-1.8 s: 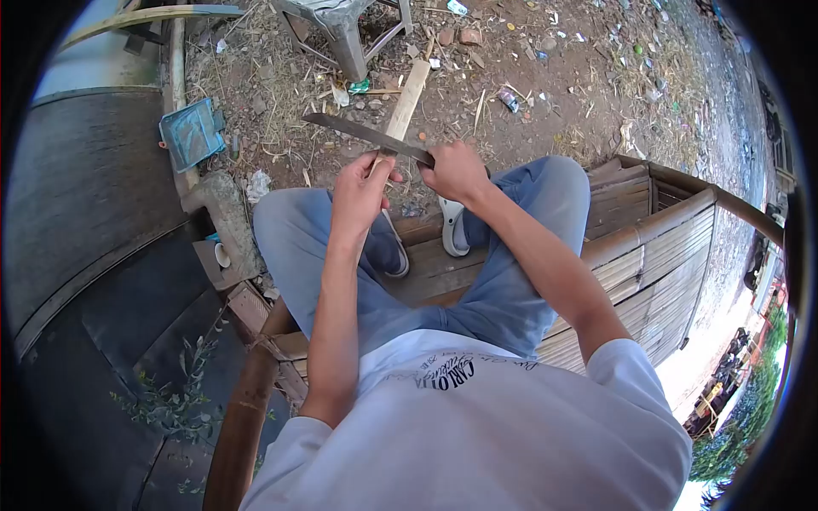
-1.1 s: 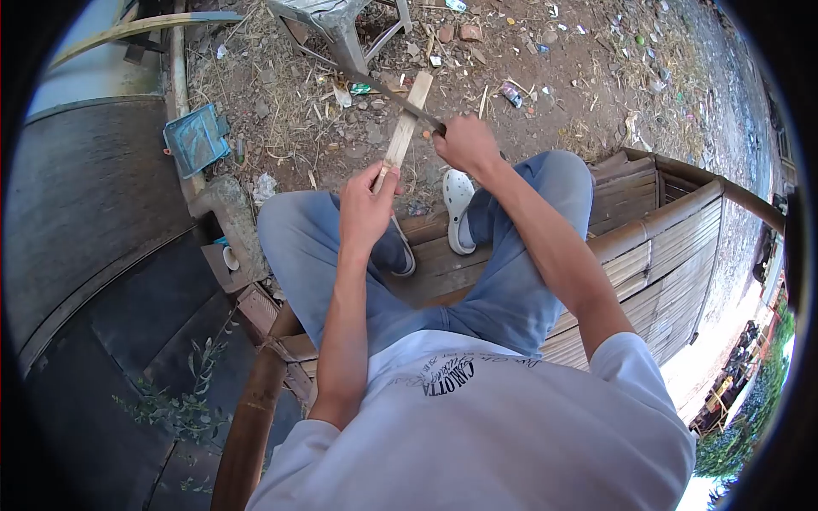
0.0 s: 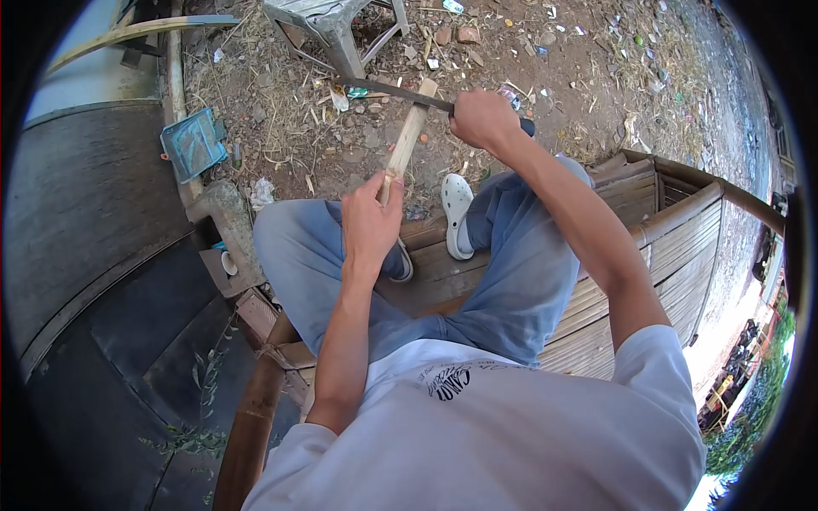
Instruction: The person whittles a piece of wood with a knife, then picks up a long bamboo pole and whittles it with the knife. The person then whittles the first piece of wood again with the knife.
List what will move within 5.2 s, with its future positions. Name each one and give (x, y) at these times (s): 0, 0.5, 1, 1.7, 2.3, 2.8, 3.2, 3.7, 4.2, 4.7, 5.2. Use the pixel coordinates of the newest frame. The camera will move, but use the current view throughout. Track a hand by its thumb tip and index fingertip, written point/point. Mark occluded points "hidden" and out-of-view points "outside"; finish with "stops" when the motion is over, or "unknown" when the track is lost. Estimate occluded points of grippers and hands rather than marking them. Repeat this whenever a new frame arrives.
long knife with black handle: (409, 96) (376, 119) (394, 121) (409, 101) (420, 86) (384, 133) (375, 133) (391, 116) (393, 110) (438, 121) (419, 102)
flat pale bamboo strip: (405, 143) (393, 140) (406, 147) (412, 145) (413, 149) (405, 134) (402, 128) (406, 141) (408, 136) (395, 129) (414, 131)
left hand: (400, 180)/(393, 183) (388, 175)/(382, 174) (399, 183)/(391, 181) (402, 184)/(395, 183) (404, 184)/(397, 185) (396, 176)/(391, 176) (395, 170)/(390, 170) (398, 178)/(394, 179) (399, 176)/(394, 176) (385, 171)/(387, 174) (404, 174)/(407, 175)
right hand: (461, 121)/(468, 121) (431, 135)/(444, 131) (450, 129)/(456, 125) (459, 120)/(466, 120) (460, 115)/(472, 114) (435, 156)/(451, 155) (429, 152)/(443, 150) (433, 147)/(452, 145) (437, 140)/(451, 138) (458, 133)/(472, 139) (452, 160)/(459, 153)

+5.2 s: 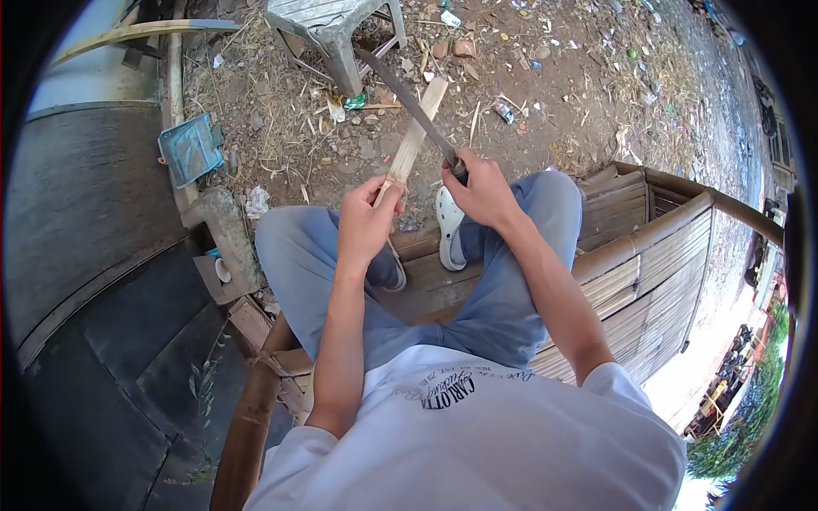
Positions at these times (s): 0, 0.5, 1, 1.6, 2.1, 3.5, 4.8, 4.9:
long knife with black handle: (417, 115) (380, 137) (391, 138) (401, 109) (406, 110) (393, 125) (379, 150) (371, 141)
flat pale bamboo strip: (412, 143) (407, 138) (409, 144) (409, 153) (411, 154) (408, 154) (393, 141) (384, 133)
left hand: (400, 185)/(403, 185) (393, 180)/(400, 180) (396, 182)/(401, 193) (399, 191)/(403, 200) (397, 191)/(401, 200) (395, 194)/(398, 202) (384, 183)/(389, 191) (373, 175)/(380, 184)
right hand: (447, 172)/(453, 166) (429, 180)/(444, 173) (450, 162)/(458, 158) (459, 141)/(466, 137) (459, 137)/(468, 135) (450, 145)/(458, 140) (439, 167)/(449, 159) (433, 156)/(445, 151)

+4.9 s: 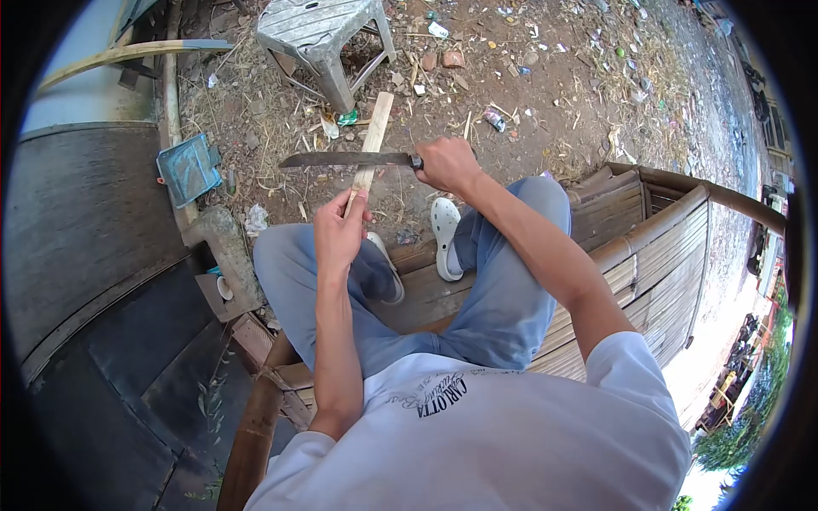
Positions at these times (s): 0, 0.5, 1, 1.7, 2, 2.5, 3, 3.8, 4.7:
long knife with black handle: (360, 158) (391, 134) (425, 102) (403, 152) (387, 164) (376, 177) (391, 147) (440, 92) (393, 129)
flat pale bamboo strip: (371, 151) (387, 166) (382, 170) (389, 185) (397, 187) (388, 180) (389, 170) stops
left hand: (362, 192)/(370, 201) (376, 204)/(380, 211) (377, 207)/(379, 211) (386, 211)/(384, 211) (391, 213)/(391, 214) (382, 208)/(384, 213) (378, 208)/(387, 214) (377, 209)/(387, 209) (382, 217)/(378, 211)
right hand: (421, 170)/(433, 164) (433, 160)/(445, 160) (449, 129)/(460, 134) (419, 179)/(440, 192) (413, 192)/(434, 198) (409, 230)/(414, 203) (437, 199)/(447, 199) (468, 141)/(479, 144) (461, 153)/(469, 153)

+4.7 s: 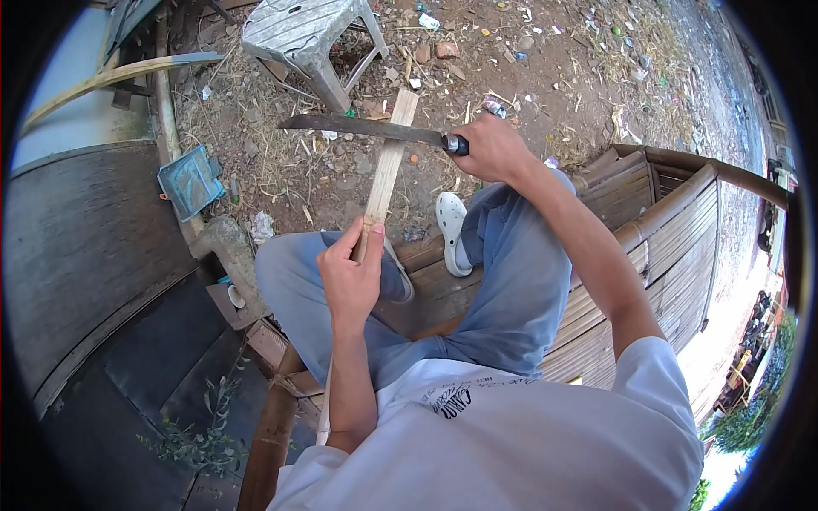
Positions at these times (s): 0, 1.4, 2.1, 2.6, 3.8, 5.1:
long knife with black handle: (383, 130) (466, 106) (386, 129) (390, 121) (379, 145) (372, 143)
flat pale bamboo strip: (386, 171) (402, 146) (399, 155) stops
left hand: (377, 224)/(373, 218) (403, 165)/(403, 165) (401, 172)/(397, 169) (398, 173)/(396, 173) (402, 177)/(396, 173) (398, 180)/(391, 167)
right hand: (457, 150)/(465, 148) (458, 136)/(470, 143) (441, 163)/(444, 164) (444, 157)/(454, 161) (447, 165)/(454, 164) (435, 169)/(443, 167)

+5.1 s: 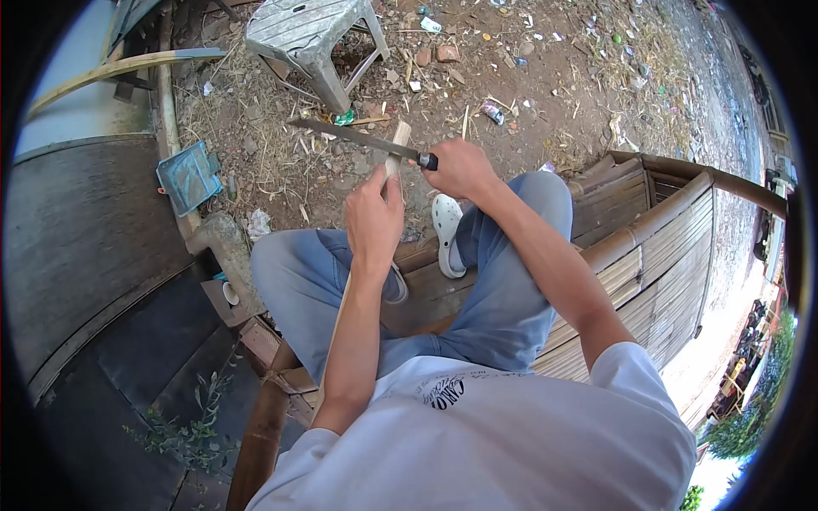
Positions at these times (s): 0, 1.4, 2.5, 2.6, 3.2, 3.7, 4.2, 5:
long knife with black handle: (371, 142) (363, 125) (376, 115) (404, 91) (410, 82) (415, 105) (373, 129) (368, 149)
right hand: (432, 169)/(439, 168) (418, 165)/(427, 168) (428, 150)/(437, 152) (440, 132)/(449, 136) (444, 130)/(449, 135) (436, 139)/(445, 143) (423, 165)/(432, 166) (424, 179)/(433, 181)

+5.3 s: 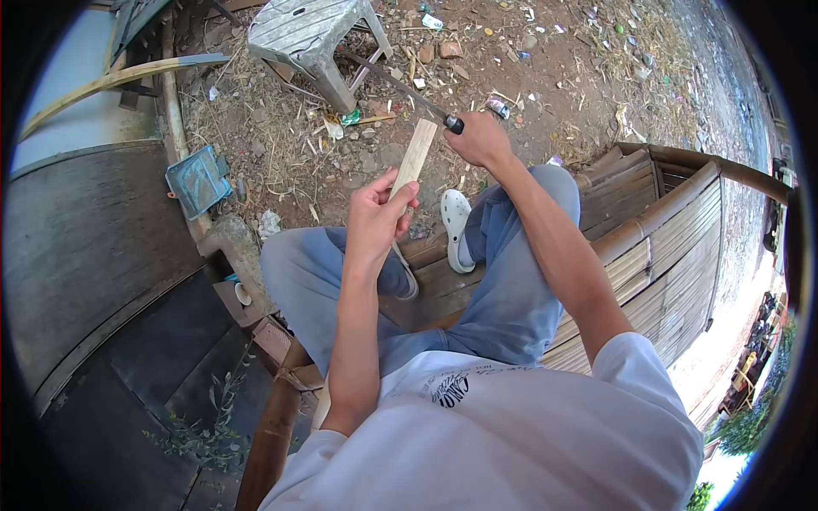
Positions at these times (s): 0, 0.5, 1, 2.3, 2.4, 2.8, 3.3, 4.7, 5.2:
long knife with black handle: (406, 91) (390, 117) (381, 128) (361, 147) (366, 141) (371, 143) (371, 144) (410, 99) (396, 112)
flat pale bamboo strip: (413, 161) (396, 168) (398, 172) (382, 162) (386, 163) stops
left hand: (414, 185)/(414, 171) (401, 190)/(395, 181) (401, 191)/(387, 176) (390, 181)/(389, 170) (393, 183)/(392, 171) (397, 186)/(398, 177) (394, 187)/(394, 181) (389, 184)/(390, 173) (391, 183)/(393, 173)
right hand: (446, 134)/(457, 138) (440, 153)/(447, 153) (434, 159)/(444, 160) (423, 177)/(435, 176) (424, 172)/(437, 173) (430, 169)/(441, 169) (430, 165)/(440, 164) (422, 133)/(436, 148) (421, 128)/(428, 146)

